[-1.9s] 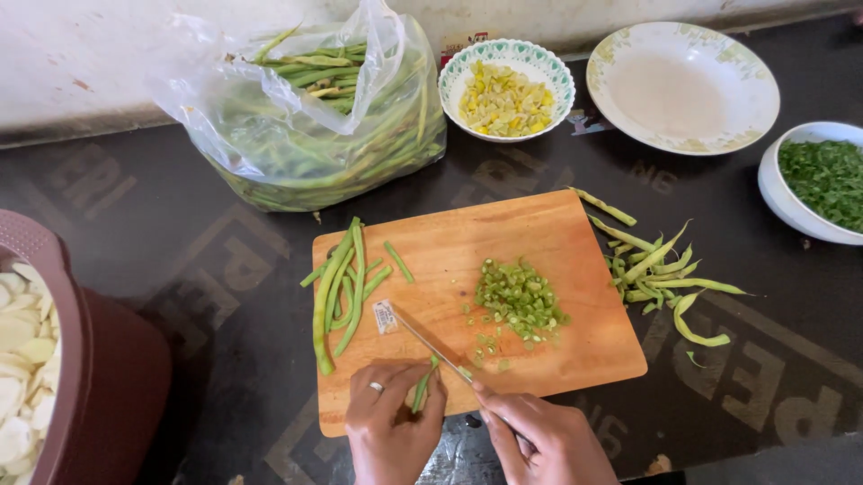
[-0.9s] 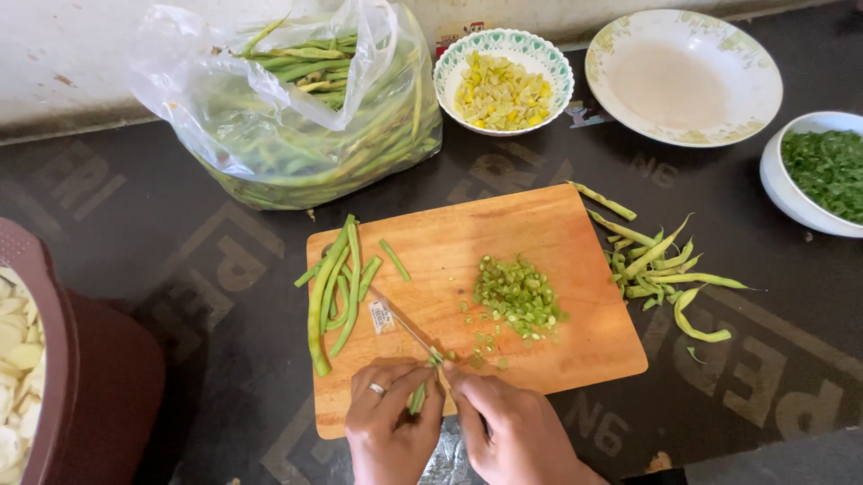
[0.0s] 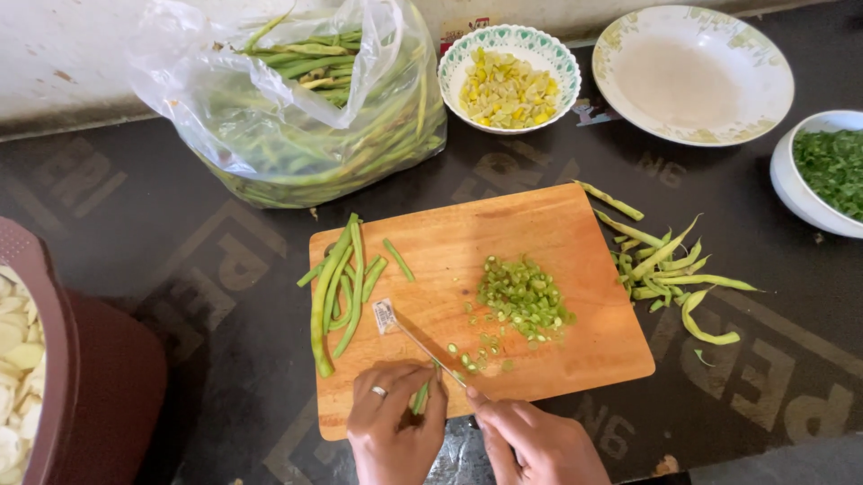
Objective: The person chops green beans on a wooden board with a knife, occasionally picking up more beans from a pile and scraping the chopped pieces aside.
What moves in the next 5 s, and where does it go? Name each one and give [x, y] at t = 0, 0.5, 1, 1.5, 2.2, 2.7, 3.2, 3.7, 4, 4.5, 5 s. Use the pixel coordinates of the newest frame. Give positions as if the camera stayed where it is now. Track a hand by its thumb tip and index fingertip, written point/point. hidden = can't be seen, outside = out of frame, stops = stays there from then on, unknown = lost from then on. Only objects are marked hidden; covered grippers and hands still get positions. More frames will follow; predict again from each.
steel kitchen knife: [446, 368] [437, 359] [455, 360] [448, 363] [438, 362] [459, 364] [495, 352] [481, 358] [473, 361] [500, 340] [480, 348]
small bunch of green beans: [421, 395] [420, 396] [424, 389] [425, 395] [422, 391] [417, 364] [414, 374] [411, 384] [420, 385] [416, 387] [447, 403]
left hand: [431, 378]/[427, 371] [430, 379]/[428, 372] [433, 380]/[428, 365] [435, 379]/[431, 370] [431, 372]/[428, 367] [420, 365]/[415, 357] [397, 386]/[409, 349] [463, 376]/[448, 354] [463, 376]/[459, 365] [472, 383]/[455, 366] [467, 378]/[464, 372]
right hand: [486, 421]/[472, 390] [469, 414]/[451, 375] [498, 421]/[486, 385] [483, 418]/[474, 387] [482, 422]/[462, 384] [501, 422]/[488, 385] [531, 407]/[527, 374] [518, 408]/[513, 375] [507, 411]/[503, 381] [533, 389]/[534, 364] [504, 396]/[507, 341]

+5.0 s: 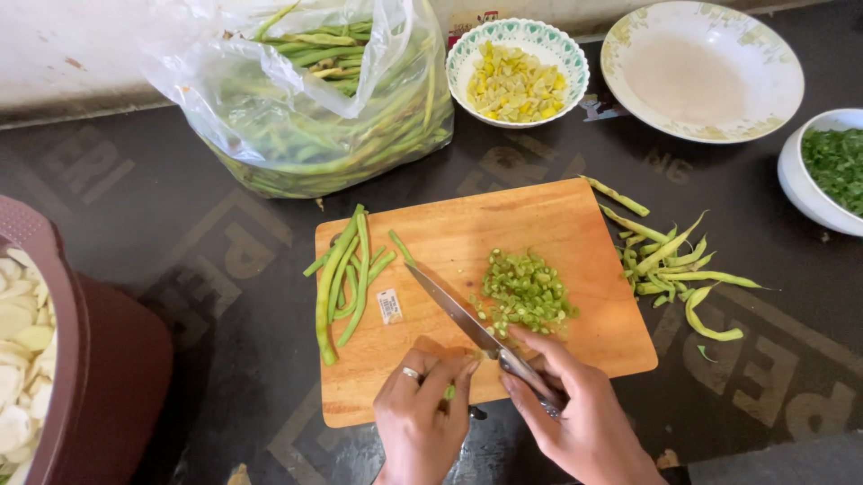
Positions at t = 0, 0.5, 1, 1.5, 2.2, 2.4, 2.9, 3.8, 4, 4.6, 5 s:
steel kitchen knife: [483, 338] [470, 331] [512, 265] [514, 261] [462, 330] [470, 320] [717, 213] [714, 221] [731, 217] [631, 260] [470, 357]
small bunch of green beans: [449, 392] [443, 402] [442, 406] [444, 403] [447, 415] [444, 414] [440, 365] [442, 364] [442, 365] [446, 351] [447, 355]
left hand: [469, 368]/[467, 361] [467, 376]/[460, 372] [465, 378]/[461, 374] [468, 375]/[463, 371] [474, 386]/[472, 377] [473, 385]/[470, 371] [443, 373]/[447, 338] [451, 361]/[443, 345] [453, 362]/[444, 347] [449, 361]/[444, 347] [448, 364]/[443, 355]
right hand: [505, 386]/[509, 332] [489, 386]/[502, 395] [516, 320]/[513, 315] [519, 316]/[529, 337] [486, 384]/[508, 400] [493, 380]/[483, 381] [702, 262]/[705, 266] [700, 272]/[703, 280] [702, 272]/[708, 270] [651, 328]/[642, 332] [499, 408]/[496, 371]

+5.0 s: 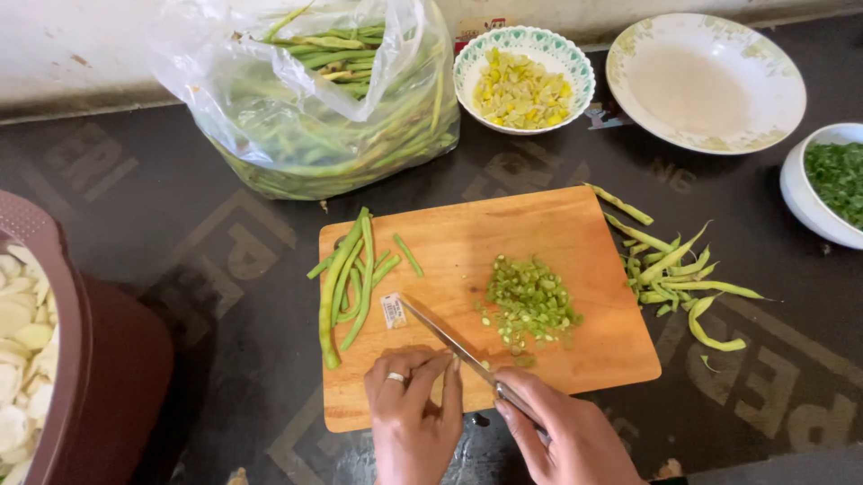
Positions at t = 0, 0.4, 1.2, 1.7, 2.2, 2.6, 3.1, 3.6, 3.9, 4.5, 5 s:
steel kitchen knife: [472, 361] [468, 361] [454, 344] [459, 361] [445, 345] [463, 354] [462, 362] [443, 341] [453, 350] [466, 358] [449, 345]
right hand: [501, 413]/[498, 375] [508, 418]/[493, 377] [501, 413]/[474, 365] [507, 422]/[489, 384] [494, 412]/[465, 367] [512, 416]/[486, 373] [503, 418]/[488, 379] [476, 391]/[468, 367] [494, 403]/[474, 367] [498, 408]/[490, 374] [477, 393]/[465, 353]

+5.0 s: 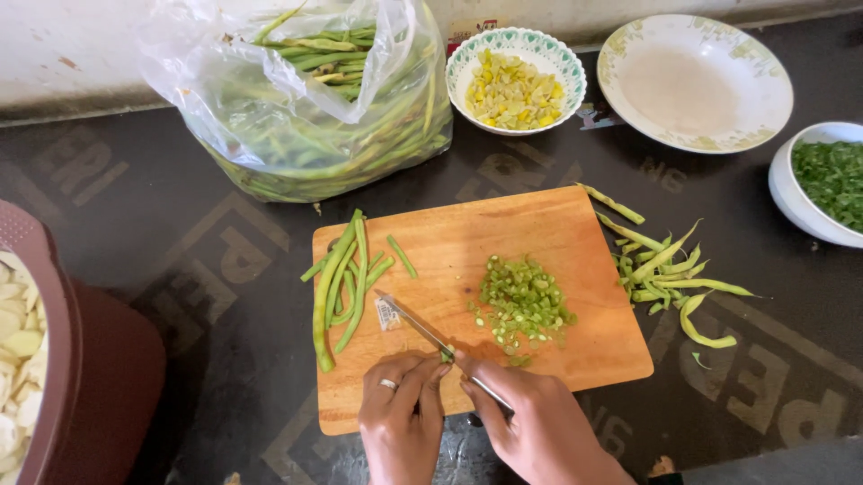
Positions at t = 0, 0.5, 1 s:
steel kitchen knife: [442, 346] [458, 360] [462, 363]
left hand: [436, 368]/[434, 357] [423, 361]/[418, 350] [429, 368]/[425, 353]
right hand: [470, 394]/[458, 354] [503, 414]/[481, 374] [493, 408]/[485, 376]

